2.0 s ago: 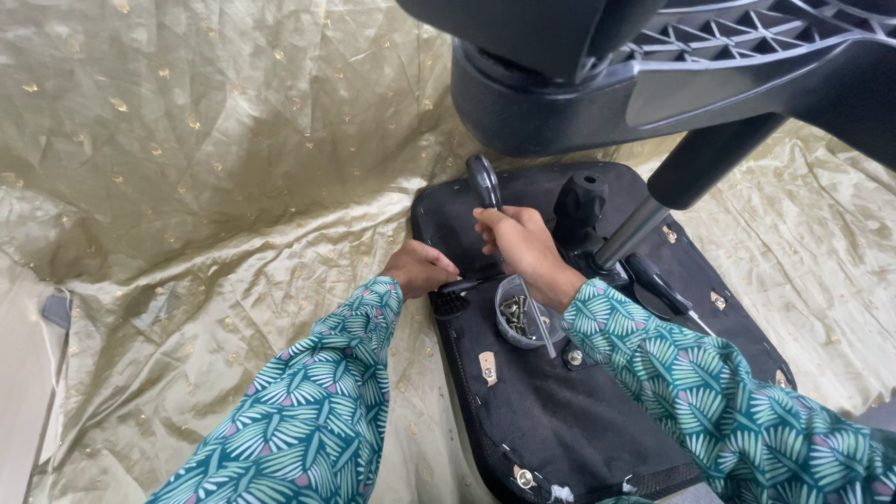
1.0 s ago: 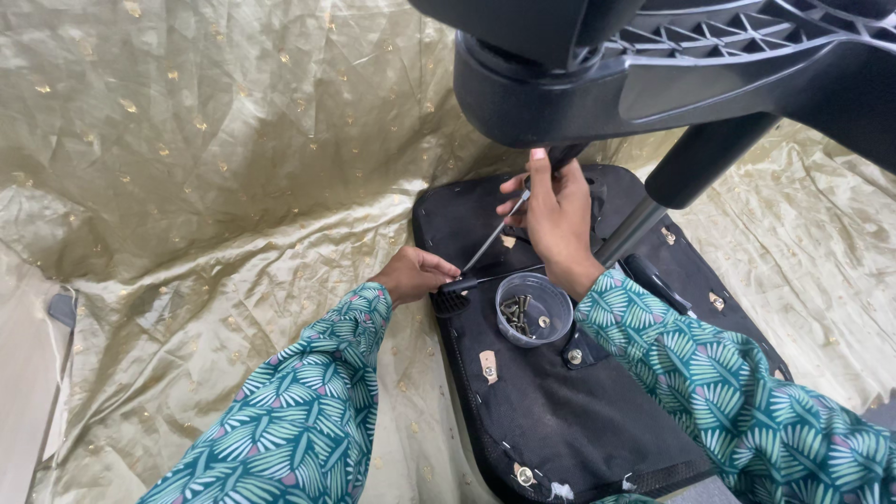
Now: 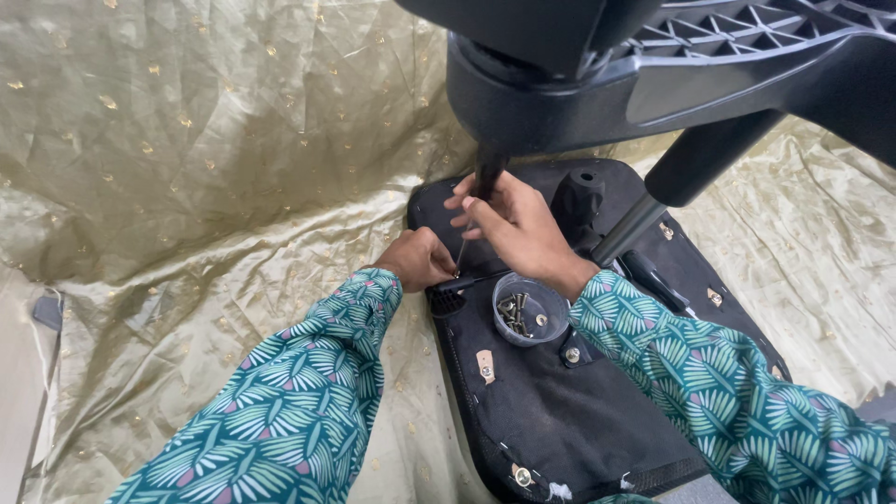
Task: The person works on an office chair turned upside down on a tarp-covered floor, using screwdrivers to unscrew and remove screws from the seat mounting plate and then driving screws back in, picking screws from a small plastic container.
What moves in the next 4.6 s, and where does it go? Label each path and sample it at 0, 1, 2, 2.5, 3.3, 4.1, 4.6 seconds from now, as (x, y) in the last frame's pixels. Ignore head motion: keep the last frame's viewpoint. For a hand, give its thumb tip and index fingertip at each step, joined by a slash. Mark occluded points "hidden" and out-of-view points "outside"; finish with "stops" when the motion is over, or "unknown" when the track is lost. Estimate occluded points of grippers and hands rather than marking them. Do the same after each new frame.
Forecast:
black-handled flat screwdriver with long shaft: (473, 210) (512, 197) (557, 304) (610, 360) (615, 391) (669, 360) (649, 359)
left hand: (451, 278)/(449, 269) (453, 275)/(450, 266) (569, 306)/(536, 305) (612, 380)/(591, 365) (611, 406)/(597, 394) (666, 369)/(647, 347) (641, 372)/(639, 337)
right hand: (470, 203)/(460, 194) (502, 166)/(513, 172) (558, 268)/(542, 285) (619, 338)/(602, 344) (627, 374)/(630, 403) (703, 336)/(719, 302) (686, 312)/(687, 295)

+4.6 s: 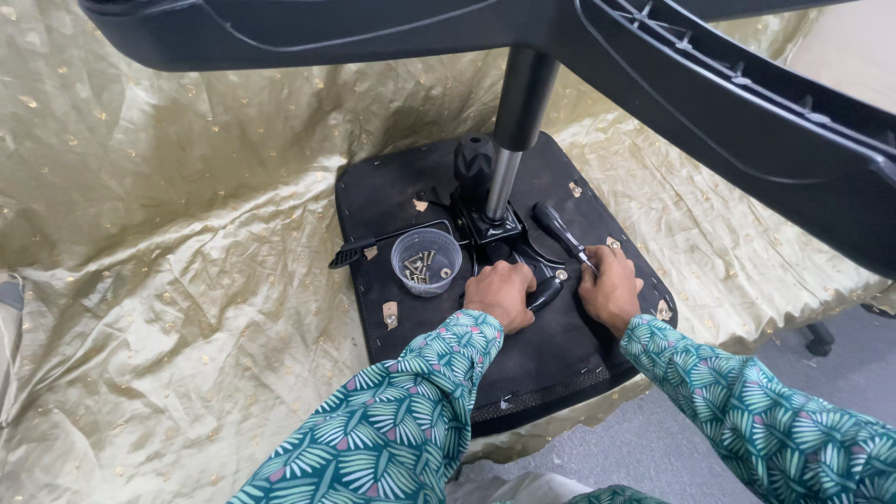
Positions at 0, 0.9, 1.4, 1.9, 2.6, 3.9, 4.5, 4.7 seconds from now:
black-handled flat screwdriver with long shaft: (533, 304) (489, 339) stops
black-handled screwdriver with shorter shaft: (577, 252) (549, 260) (444, 240) (400, 187) (383, 191) (369, 179) stops
left hand: (525, 315)/(528, 287) (496, 287)/(466, 224) (367, 217)/(372, 195) (351, 231)/(359, 229) (365, 236)/(359, 241) (362, 244)/(368, 238) stops
right hand: (585, 268)/(588, 253) (559, 281)/(568, 266) (437, 253)/(448, 237) (394, 168)/(398, 181) (365, 203)/(369, 191) (343, 195)/(365, 190) (328, 202)/(362, 206) (331, 196)/(364, 183)

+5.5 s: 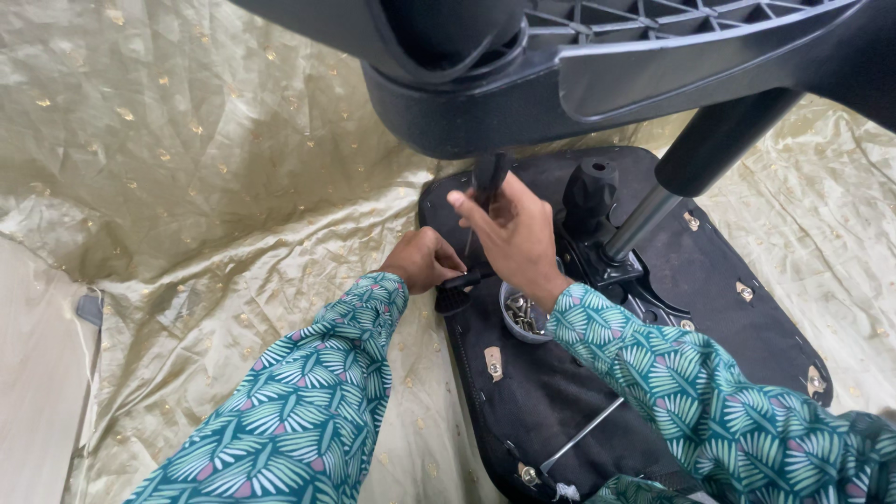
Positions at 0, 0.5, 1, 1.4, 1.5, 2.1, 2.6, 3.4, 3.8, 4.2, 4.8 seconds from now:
black-handled screwdriver with shorter shaft: (483, 193) (460, 238) (466, 238) (468, 238) (469, 239) (469, 239) (470, 231) (512, 194) (494, 200) (483, 210) (460, 208)
right hand: (452, 194)/(463, 190) (458, 260)/(469, 253) (473, 263)/(477, 255) (474, 266)/(479, 255) (474, 265)/(479, 254) (473, 264)/(479, 256) (463, 253)/(477, 250) (516, 162)/(507, 182) (478, 210)/(481, 202) (463, 224)/(468, 216) (453, 235)/(457, 225)

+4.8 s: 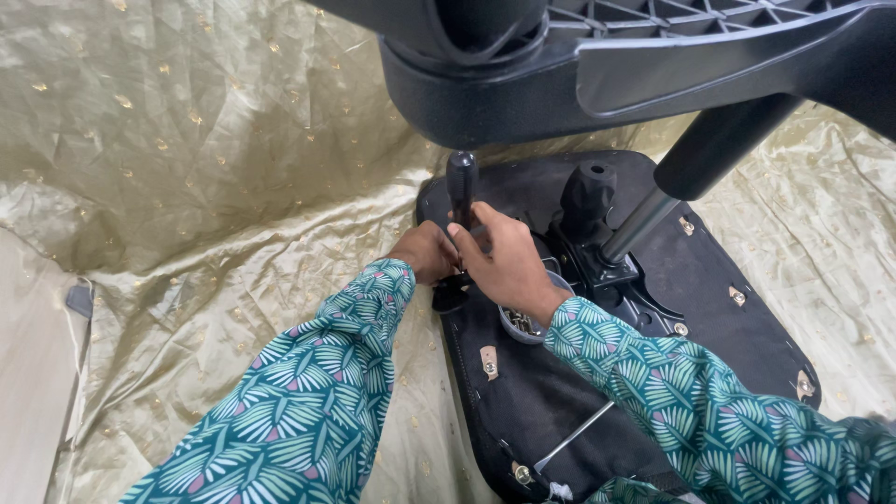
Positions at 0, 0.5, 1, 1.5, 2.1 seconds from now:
black-handled screwdriver with shorter shaft: (462, 207) (472, 214) (469, 207) (485, 211) (470, 221)
right hand: (455, 233)/(458, 223) (443, 230)/(472, 213) (455, 225)/(482, 220) (457, 222)/(463, 215) (439, 234)/(462, 226)

